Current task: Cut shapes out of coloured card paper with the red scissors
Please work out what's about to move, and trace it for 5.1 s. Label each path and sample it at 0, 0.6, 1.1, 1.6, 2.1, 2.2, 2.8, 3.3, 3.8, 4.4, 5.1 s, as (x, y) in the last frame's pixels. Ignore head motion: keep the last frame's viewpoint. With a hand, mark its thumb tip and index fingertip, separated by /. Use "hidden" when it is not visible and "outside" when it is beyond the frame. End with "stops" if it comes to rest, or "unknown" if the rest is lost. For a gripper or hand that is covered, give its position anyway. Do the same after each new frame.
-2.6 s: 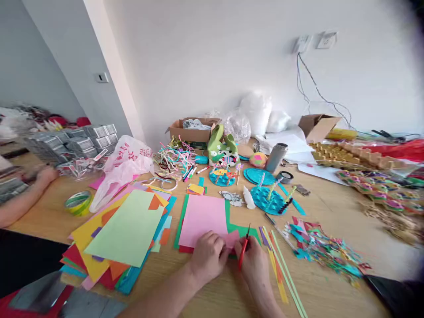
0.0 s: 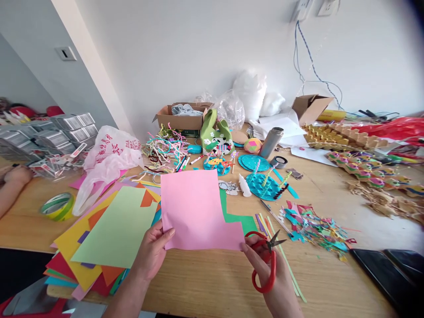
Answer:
pink card sheet: (195, 212) (201, 213) (214, 210) (204, 210) (206, 211) (207, 212) (215, 216) (233, 225) (205, 196) stops
red scissors: (264, 256) (293, 264) (295, 262) (284, 261) (279, 262) (281, 259) (279, 268) (287, 246) (287, 272) (258, 281) (254, 273)
left hand: (175, 230)/(178, 220) (164, 253)/(191, 223) (193, 221)/(196, 210) (187, 220)/(191, 212) (183, 218)/(186, 208) (177, 216)/(183, 206) (211, 217)/(208, 202) (217, 234)/(219, 220) (210, 213)/(200, 193) (211, 216)/(199, 195) (213, 217)/(201, 196)
right hand: (243, 244)/(247, 243) (267, 242)/(269, 239) (281, 240)/(270, 243) (263, 244)/(257, 239) (255, 243)/(254, 251) (257, 242)/(255, 248) (263, 246)/(251, 245) (270, 228)/(268, 221) (280, 244)/(261, 242) (246, 253)/(240, 276) (241, 247)/(237, 269)

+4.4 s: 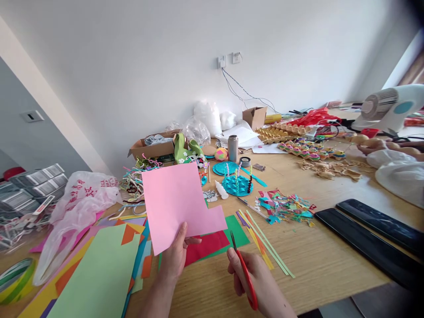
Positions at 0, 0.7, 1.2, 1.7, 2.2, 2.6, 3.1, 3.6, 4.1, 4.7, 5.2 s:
pink card sheet: (177, 207) (180, 207) (181, 207) (181, 207) (181, 207) (181, 207) (182, 207) (182, 208) (184, 208) (186, 207) (188, 207)
red scissors: (244, 272) (239, 266) (239, 264) (239, 264) (238, 264) (239, 264) (240, 265) (239, 266) (239, 266) stops
left hand: (189, 223)/(176, 208) (191, 224)/(179, 210) (192, 224)/(181, 211) (192, 224)/(181, 211) (193, 224)/(181, 210) (193, 224)/(182, 211) (193, 225)/(183, 212) (193, 225)/(185, 214) (193, 226)/(186, 215) (198, 231)/(194, 223) (198, 232)/(198, 232)
right hand: (226, 248)/(230, 277) (221, 244)/(225, 270) (222, 240)/(225, 268) (222, 242)/(227, 268) (223, 241)/(226, 268) (223, 242)/(226, 270) stops

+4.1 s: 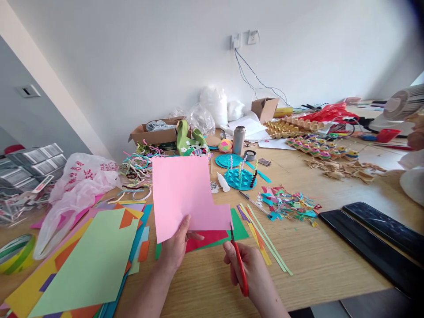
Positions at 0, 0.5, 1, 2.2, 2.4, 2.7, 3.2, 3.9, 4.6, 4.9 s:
pink card sheet: (184, 198) (187, 197) (188, 197) (189, 199) hidden hidden hidden (193, 200) stops
left hand: (192, 216)/(186, 205) (197, 222)/(193, 214) (197, 223)/(197, 223) (197, 223)/(199, 224) unknown
right hand: (223, 237)/(227, 264) (224, 238)/(225, 264) (225, 237)/(226, 263) (225, 235)/(227, 262) (225, 236)/(228, 261) (225, 234)/(227, 260) (225, 234)/(228, 259) (227, 234)/(228, 257) stops

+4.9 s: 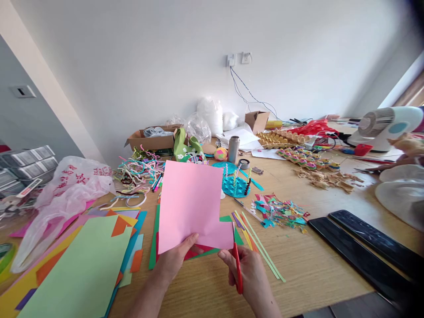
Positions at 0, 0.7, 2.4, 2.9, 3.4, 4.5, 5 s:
pink card sheet: (192, 207) hidden (179, 206) (179, 206) (181, 206) (186, 206) (187, 205)
red scissors: (237, 260) (244, 260) (233, 268) (233, 268) (233, 268) (234, 265) (234, 264)
right hand: (216, 247)/(227, 264) (242, 235)/(224, 257) (217, 244)/(219, 270) (217, 246)/(222, 271) (217, 244)/(221, 270) stops

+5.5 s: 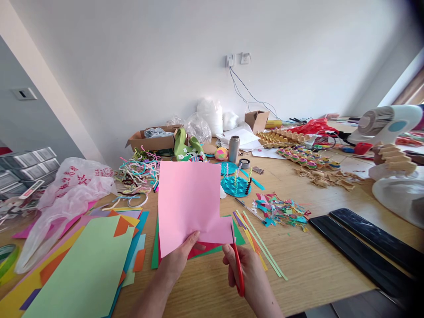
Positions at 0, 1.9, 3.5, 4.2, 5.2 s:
pink card sheet: (191, 206) (197, 207) (179, 205) hidden (180, 205)
red scissors: (238, 261) (240, 262) (251, 273) (250, 274) (280, 258)
left hand: (198, 231)/(199, 236) (201, 234)/(200, 240) (192, 223)/(181, 214) unknown
right hand: (222, 241)/(224, 265) (220, 247)/(232, 267) (251, 271)/(246, 268) (253, 268)/(249, 273) (266, 244)/(263, 238)

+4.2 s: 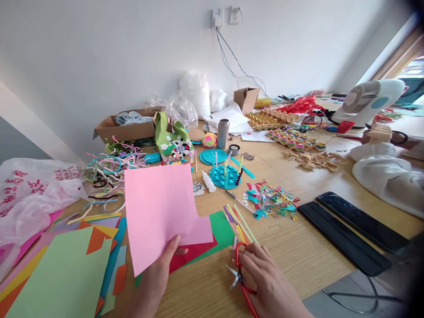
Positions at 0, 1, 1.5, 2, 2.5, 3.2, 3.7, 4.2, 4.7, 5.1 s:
pink card sheet: hidden (162, 212) (169, 195) (176, 176) (164, 171) (172, 175) stops
red scissors: (243, 279) (276, 265) (274, 252) (272, 234) (219, 228) (228, 227) stops
right hand: (246, 272)/(243, 279) (261, 250)/(257, 242) unknown

